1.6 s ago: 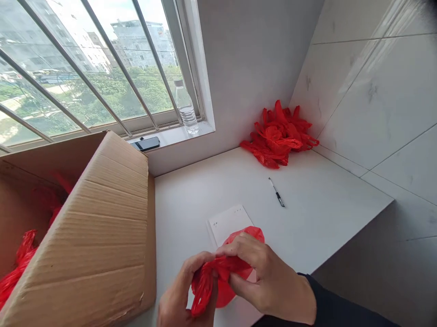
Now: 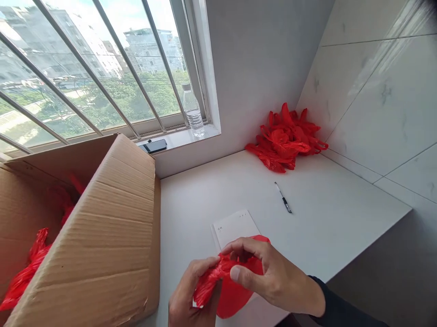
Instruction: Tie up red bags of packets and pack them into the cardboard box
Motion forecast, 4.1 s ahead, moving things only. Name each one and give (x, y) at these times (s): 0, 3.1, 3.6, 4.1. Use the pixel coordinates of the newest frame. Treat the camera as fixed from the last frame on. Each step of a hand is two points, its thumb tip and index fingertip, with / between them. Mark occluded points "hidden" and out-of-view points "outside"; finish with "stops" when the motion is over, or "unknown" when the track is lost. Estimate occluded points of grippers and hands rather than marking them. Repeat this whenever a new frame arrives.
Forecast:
red plastic bag of packets: (234, 277) (236, 299) (239, 297) (242, 287)

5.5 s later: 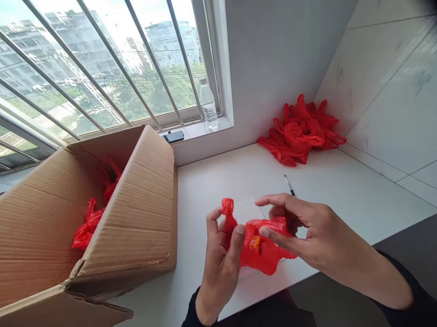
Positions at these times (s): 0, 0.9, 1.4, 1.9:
red plastic bag of packets: (258, 245) (247, 243) (237, 250) (245, 251)
left hand: (243, 227)/(233, 214) (247, 233)/(247, 255) (239, 222)/(246, 240) (221, 241)/(240, 224)
right hand: (263, 227)/(252, 206) (244, 234)/(234, 212) (249, 231)/(250, 233) (243, 226)/(230, 223)

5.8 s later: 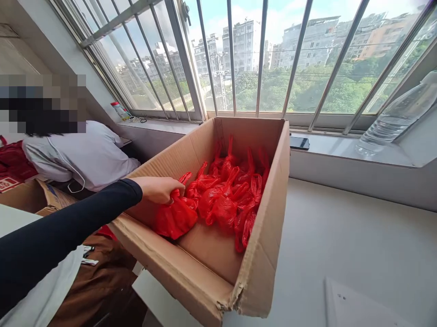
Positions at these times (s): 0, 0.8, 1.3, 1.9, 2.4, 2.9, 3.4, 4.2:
red plastic bag of packets: (175, 216) hidden hidden (196, 189) stops

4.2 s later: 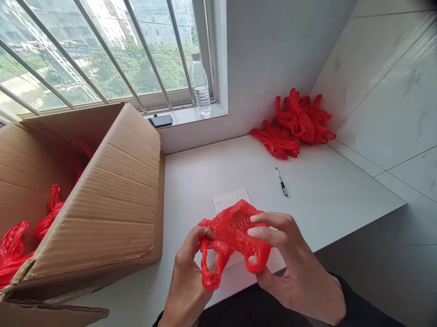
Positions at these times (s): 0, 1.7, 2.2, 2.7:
red plastic bag of packets: (234, 234) (220, 238) stops
left hand: (220, 249)/(216, 242) (206, 227)/(201, 233) (206, 228)/(203, 222) (201, 230)/(198, 219)

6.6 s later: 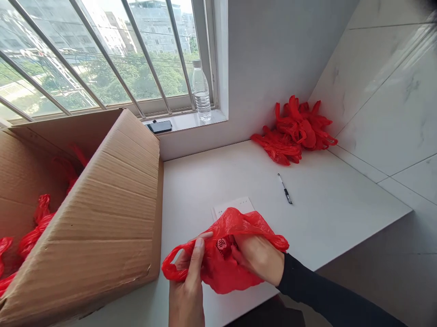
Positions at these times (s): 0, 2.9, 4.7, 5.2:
red plastic bag of packets: (230, 253) (231, 254) (246, 248) (256, 249)
left hand: (205, 238)/(205, 231) (205, 243)/(205, 234) (214, 244)/(213, 228) (201, 235)/(218, 248)
right hand: (234, 244)/(230, 243) (238, 250)/(232, 253) unknown

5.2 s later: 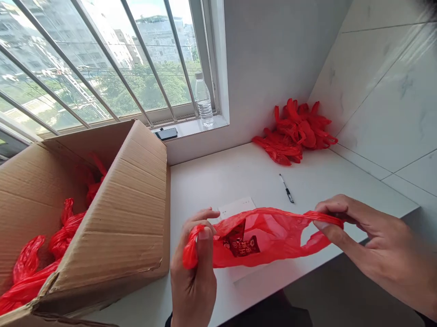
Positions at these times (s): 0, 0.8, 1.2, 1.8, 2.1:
red plastic bag of packets: (254, 238) (264, 249) (253, 252) (246, 257) (251, 254)
left hand: (206, 225)/(221, 237) (270, 254)/(274, 249) unknown
right hand: (316, 224)/(314, 220) (255, 236)/(245, 232) (252, 224)/(249, 221) (246, 221)/(235, 217) (242, 223)/(232, 223)

